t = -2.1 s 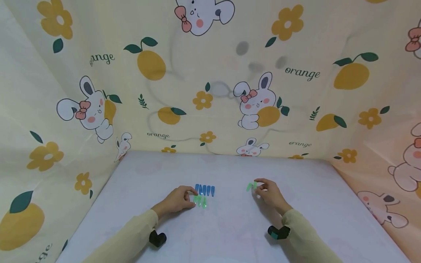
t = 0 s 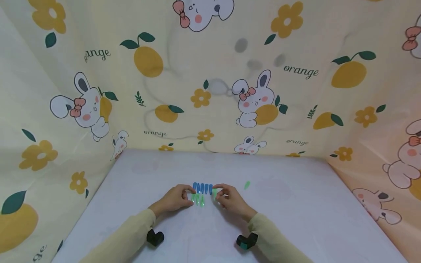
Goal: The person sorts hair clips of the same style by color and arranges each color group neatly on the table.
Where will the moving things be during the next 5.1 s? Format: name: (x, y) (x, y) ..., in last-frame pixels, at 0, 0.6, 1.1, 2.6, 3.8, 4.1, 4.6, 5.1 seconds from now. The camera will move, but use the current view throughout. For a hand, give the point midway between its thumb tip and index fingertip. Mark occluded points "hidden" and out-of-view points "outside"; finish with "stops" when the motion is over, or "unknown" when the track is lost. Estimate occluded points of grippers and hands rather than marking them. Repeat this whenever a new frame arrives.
light green hair clip: (215, 193) (206, 197) stops
right hand: (218, 193) (210, 197) (211, 198) (215, 195) (247, 185) (251, 185) stops

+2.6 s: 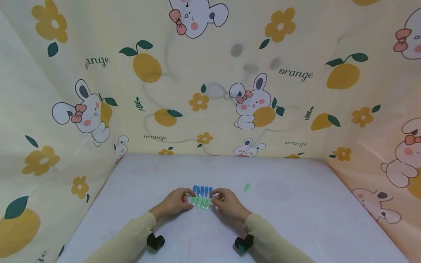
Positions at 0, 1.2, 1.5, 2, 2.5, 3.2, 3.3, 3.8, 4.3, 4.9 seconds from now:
light green hair clip: (247, 187) (247, 187) (247, 187) (247, 186) (248, 185) (246, 185) (244, 186) (238, 187) (229, 191) (218, 196)
right hand: (215, 198) (246, 187) (250, 187) (250, 186) (252, 185) (250, 185) (249, 184) (243, 187) (234, 190) (222, 196)

